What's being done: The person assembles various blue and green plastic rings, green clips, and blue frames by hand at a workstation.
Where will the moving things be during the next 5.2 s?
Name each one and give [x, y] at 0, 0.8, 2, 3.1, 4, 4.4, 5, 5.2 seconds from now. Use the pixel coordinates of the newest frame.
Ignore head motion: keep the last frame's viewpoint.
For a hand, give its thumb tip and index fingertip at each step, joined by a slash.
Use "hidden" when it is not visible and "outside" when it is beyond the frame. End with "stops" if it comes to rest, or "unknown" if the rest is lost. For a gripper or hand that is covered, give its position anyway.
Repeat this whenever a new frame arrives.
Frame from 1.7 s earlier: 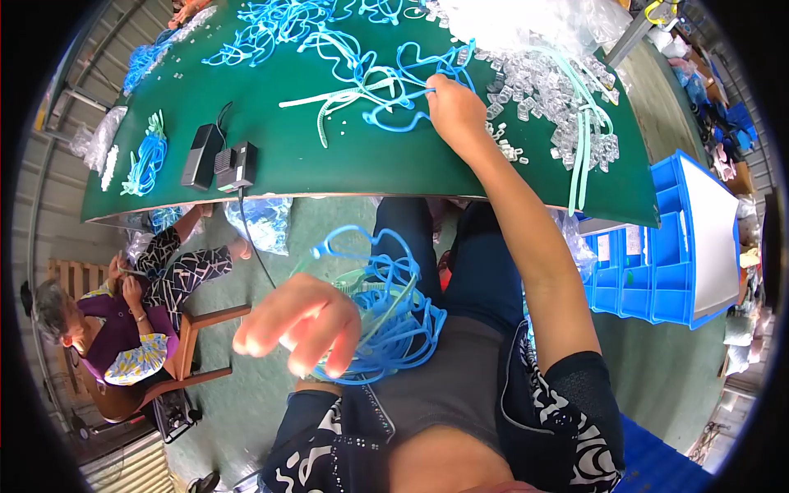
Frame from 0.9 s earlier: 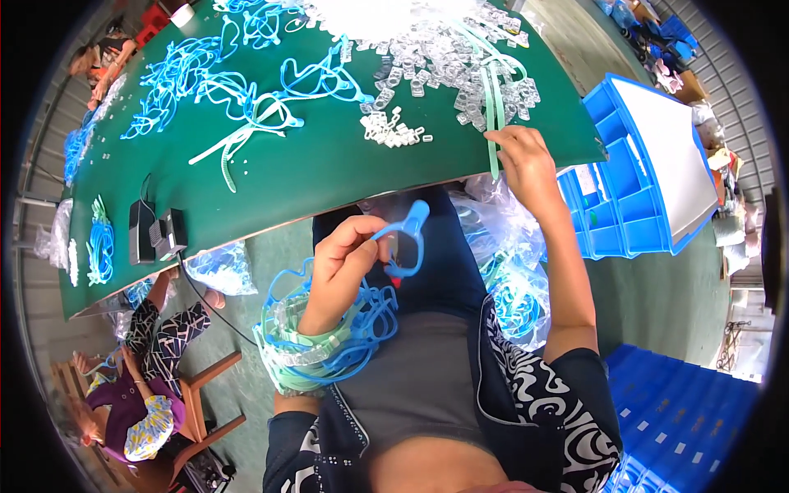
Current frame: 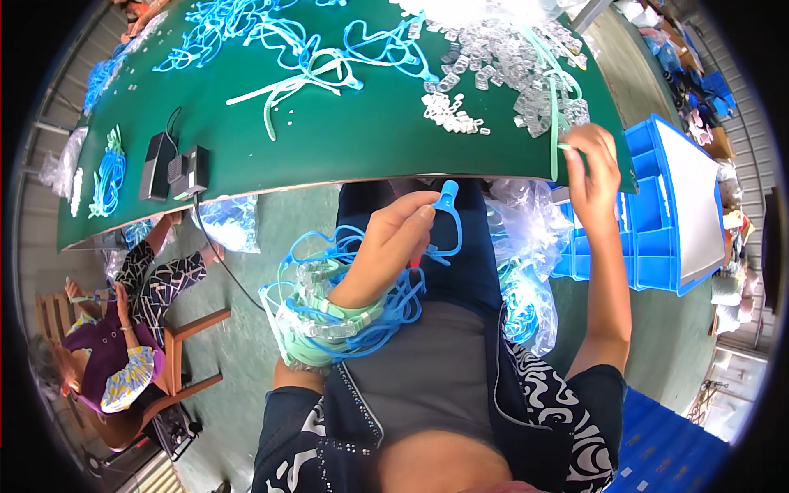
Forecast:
blue goggle frame: [429, 237] [404, 216] [462, 257] [456, 220] [489, 197] [494, 202] [510, 215] [505, 212]
mint green strap: [567, 147] [467, 253] [493, 218] [526, 192] [522, 193] [524, 198] [546, 189] [546, 190]
bundle of blue goggle frames with green straps: [343, 306] [340, 305] [353, 298] [384, 253] [408, 239] [403, 244] [434, 226] [432, 229]
small white clip: hidden hidden hidden [486, 131] [508, 172] [514, 189] hidden hidden
left hand: [429, 212]/[444, 205] [441, 239]/[451, 207] [464, 246]/[465, 248] [485, 152]/[491, 141] [505, 175]/[506, 171] [510, 180]/[508, 189] [531, 143]/[539, 125] [512, 135]/[521, 127]
right hand: [568, 145]/[569, 141] [459, 221]/[452, 222] [495, 217]/[477, 214] [531, 180]/[522, 179] [515, 188]/[519, 188] [502, 194]/[515, 175] [544, 196]/[548, 188] [546, 199]/[550, 191]

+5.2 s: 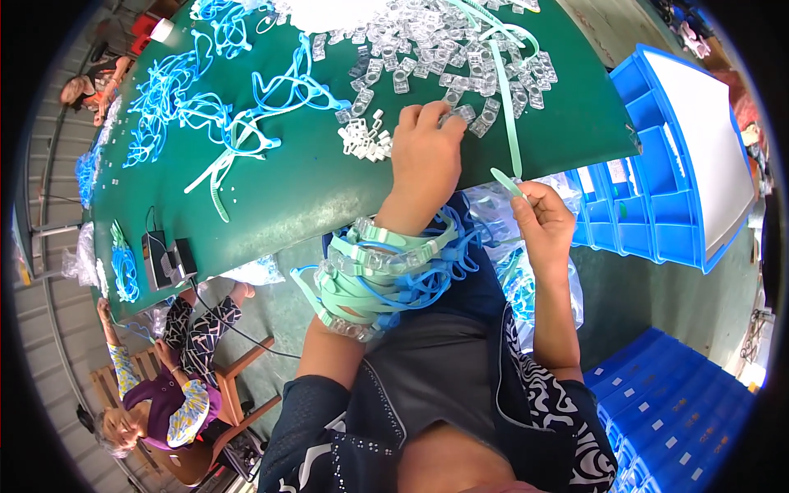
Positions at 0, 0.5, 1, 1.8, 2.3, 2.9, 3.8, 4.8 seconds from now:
blue goggle frame: [466, 229] [460, 227] [444, 255] [414, 306] [404, 311] [405, 308] [406, 304] [387, 291]
mint green strap: [513, 189] [511, 195] [435, 256] [423, 283] [412, 279] [406, 286] [396, 280] [405, 280]
bundle of blue goggle frames with green straps: [385, 271] [365, 307] [327, 351] [322, 357] [318, 360] [315, 358] [321, 355] [315, 359]
clear plastic buckle: [461, 116] [463, 172] [397, 248] [399, 276] hidden hidden [370, 285] [374, 277]
left hand: [455, 133]/[462, 121] [449, 175]/[461, 170] [377, 238]/[404, 249] [394, 274]/[397, 263] [387, 282]/[391, 283] [386, 290]/[400, 293] [399, 289]/[393, 271] [363, 274]/[374, 279]
right hand: [514, 200]/[517, 189] [517, 208]/[516, 196] [430, 266]/[428, 249] [427, 285]/[424, 282] [408, 285]/[404, 267] [400, 289]/[397, 272] [413, 270]/[415, 268] [398, 285]/[399, 270]

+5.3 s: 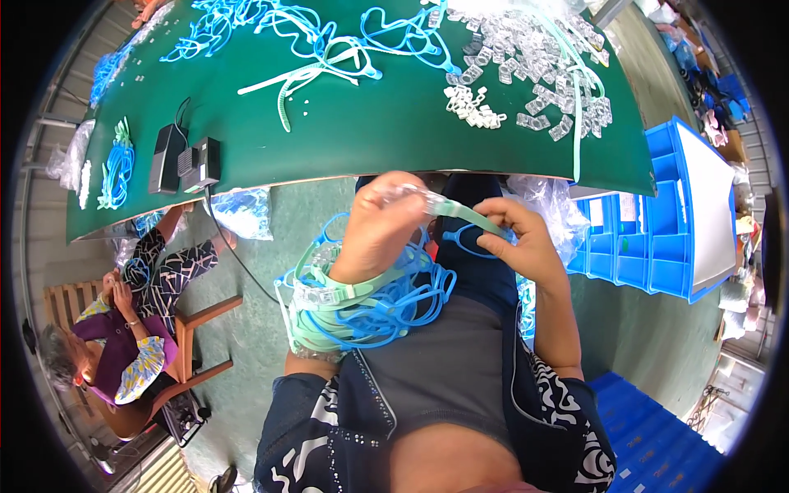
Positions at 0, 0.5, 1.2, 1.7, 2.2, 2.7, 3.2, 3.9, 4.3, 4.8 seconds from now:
blue goggle frame: [466, 240] [441, 198] [371, 242] [356, 201] [380, 205] [382, 205] [387, 205] [437, 246] [463, 254] [490, 260]
mint green strap: [471, 218] [441, 235] [373, 272] [344, 235] [345, 221] [345, 206] [338, 214] [419, 215] [437, 224] [456, 220]
mint green strap: [285, 92] [285, 92] [283, 100] [368, 151] [414, 223] [433, 229] [450, 233] [455, 291] [489, 228] [527, 231]
bundle of blue goggle frames with green straps: [364, 293] [343, 297] [290, 326] [314, 318] [328, 316] [339, 316] [344, 315] [354, 312] [361, 316] [376, 301]
clear plastic buckle: [413, 195] [403, 180] [295, 213] [312, 200] [352, 215] [393, 235] [419, 239] [428, 270] [437, 251] [474, 246]
left hand: [415, 197]/[423, 195] [422, 178]/[433, 178] [317, 236]/[333, 184] [328, 194]/[336, 170] [377, 214]/[380, 187] [413, 225]/[410, 198] [422, 235]/[428, 204] [444, 281]/[453, 267] [462, 259]/[468, 256] [492, 260]/[494, 256]
right hand: [480, 242]/[481, 221] [406, 306]/[412, 275] [302, 111]/[281, 112] [367, 124]/[344, 105] [410, 203]/[407, 201] [435, 207]/[427, 213] [446, 206]/[436, 210] [475, 265]/[466, 267] [517, 192]/[513, 190] [542, 198]/[527, 197]

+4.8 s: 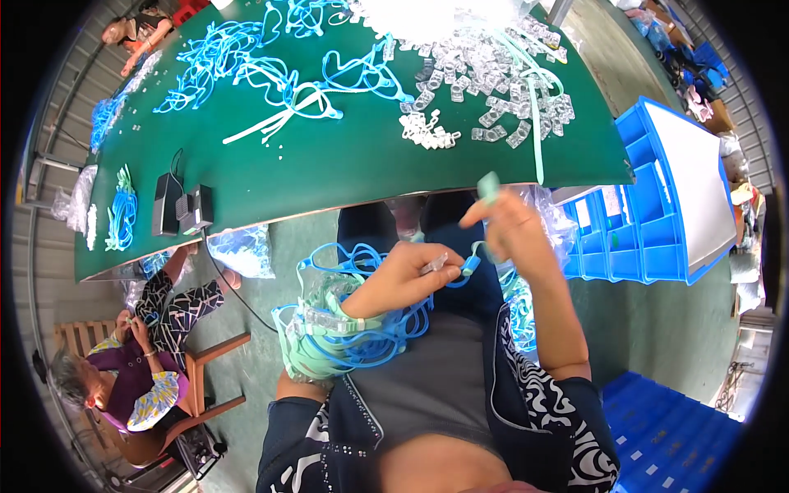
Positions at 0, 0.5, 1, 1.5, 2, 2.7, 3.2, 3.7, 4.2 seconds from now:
blue goggle frame: [454, 274] [449, 241] [443, 203] [447, 214] [430, 221] [374, 233] [409, 239] [395, 244] [388, 247]
mint green strap: [417, 239] [323, 248] [320, 242] [317, 236] [314, 230] [308, 243] [307, 245] [311, 245] [306, 251]
mint green strap: [485, 240] [518, 189] [514, 186] [482, 193] [457, 198] [459, 228] [468, 209] [444, 230] [454, 232]
bundle of blue goggle frames with green straps: [349, 320] [360, 306] [369, 268] [366, 269] [361, 286] [345, 308] [348, 309] stops
clear plastic buckle: [436, 261] [432, 214] [409, 141] [399, 144] [405, 179] [424, 213] [416, 205] [427, 217] [435, 227]
small white clip: hidden hidden hidden hidden [433, 185] [448, 223] hidden hidden hidden
left hand: [455, 273]/[459, 269] [452, 215]/[459, 202] [411, 144]/[408, 135] [409, 147]/[404, 138] [428, 191]/[432, 178] [442, 222]/[444, 226] [419, 208]/[430, 205] [414, 211]/[424, 226] [424, 224]/[430, 231]
right hand: [496, 205]/[482, 207] [517, 182]/[516, 179] [515, 191]/[510, 190] [484, 195]/[478, 194] [458, 202]/[457, 199] [441, 223]/[445, 210] [470, 222]/[470, 203] [446, 241]/[439, 223] [447, 234]/[448, 217]

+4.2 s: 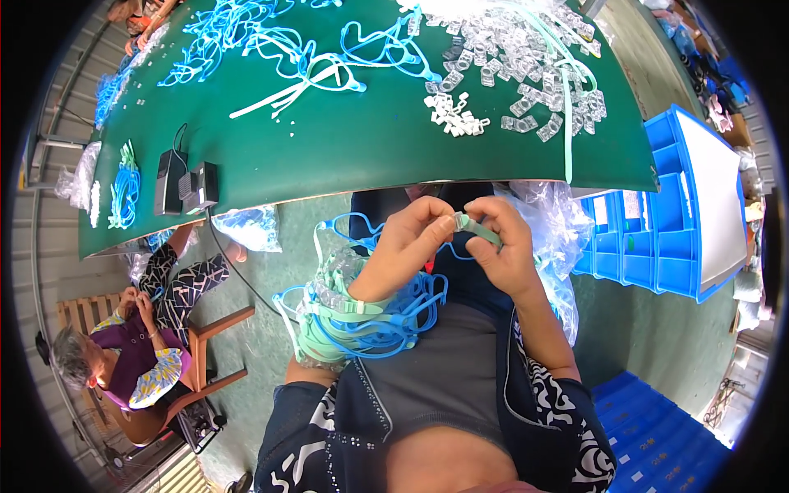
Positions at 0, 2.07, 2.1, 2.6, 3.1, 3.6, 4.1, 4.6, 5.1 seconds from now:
blue goggle frame: [407, 240] [386, 244] [385, 244] [386, 248] [410, 254] [442, 280] [462, 287] hidden hidden
mint green strap: [318, 240] [328, 246] [328, 246] [327, 252] [336, 256] [366, 260] [398, 264] hidden hidden
mint green strap: [478, 229] [469, 259] [471, 258] [461, 257] [490, 264] [523, 291] [545, 293] hidden hidden
bundle of blue goggle frames with green straps: [360, 311] [356, 319] [356, 319] [359, 323] [365, 327] [389, 338] [411, 339] [440, 300] [487, 276]
clear plastic buckle: [459, 222] hidden hidden [435, 259] [469, 264] [502, 290] [520, 301] hidden hidden
small white clip: hidden [460, 259] [460, 259] [463, 258] [486, 264] [523, 289] [542, 292] hidden hidden
left hand: [448, 219]/[452, 226] [454, 257]/[460, 253] [454, 258]/[461, 253] [466, 270]/[463, 250] [471, 260]/[469, 267] [508, 285]/[501, 294] [533, 297]/[527, 307] [573, 249]/[577, 254] [580, 270]/[582, 266]
right hand: [471, 230]/[473, 212] [459, 257]/[464, 240] [461, 252]/[467, 236] [479, 253]/[481, 260] [500, 264]/[503, 259] [515, 294]/[520, 279] [536, 302]/[539, 283] [507, 318]/[503, 299] [529, 345]/[517, 295]

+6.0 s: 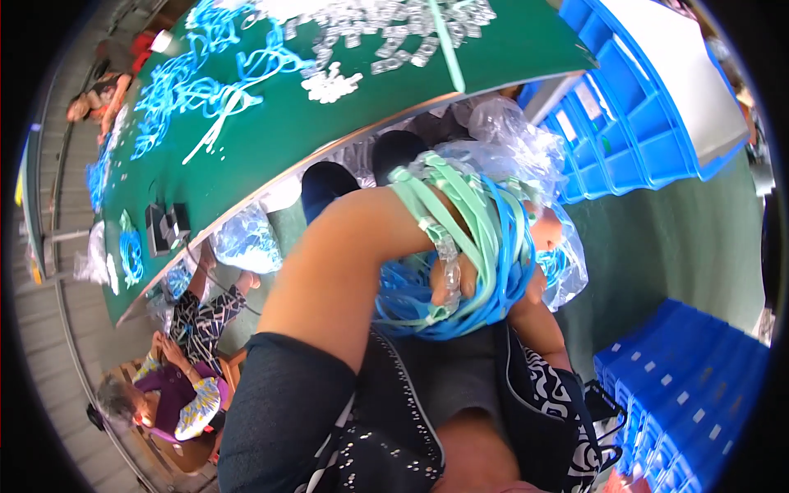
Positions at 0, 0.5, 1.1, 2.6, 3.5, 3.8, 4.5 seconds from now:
bundle of blue goggle frames with green straps: [456, 246] [476, 261] [537, 264] [515, 218] hidden hidden hidden
left hand: [549, 200]/[556, 193] [505, 269]/[520, 262] [542, 289]/[556, 280] [487, 159]/[486, 157] [509, 178]/[510, 176] [484, 183]/[488, 174] [232, 92]/[220, 76]
right hand: [521, 284]/[477, 233] [576, 300]/[556, 237] [600, 312]/[588, 251] [470, 215]/[485, 203] [460, 201]/[463, 177] [479, 207]/[481, 176] [498, 210]/[496, 192]

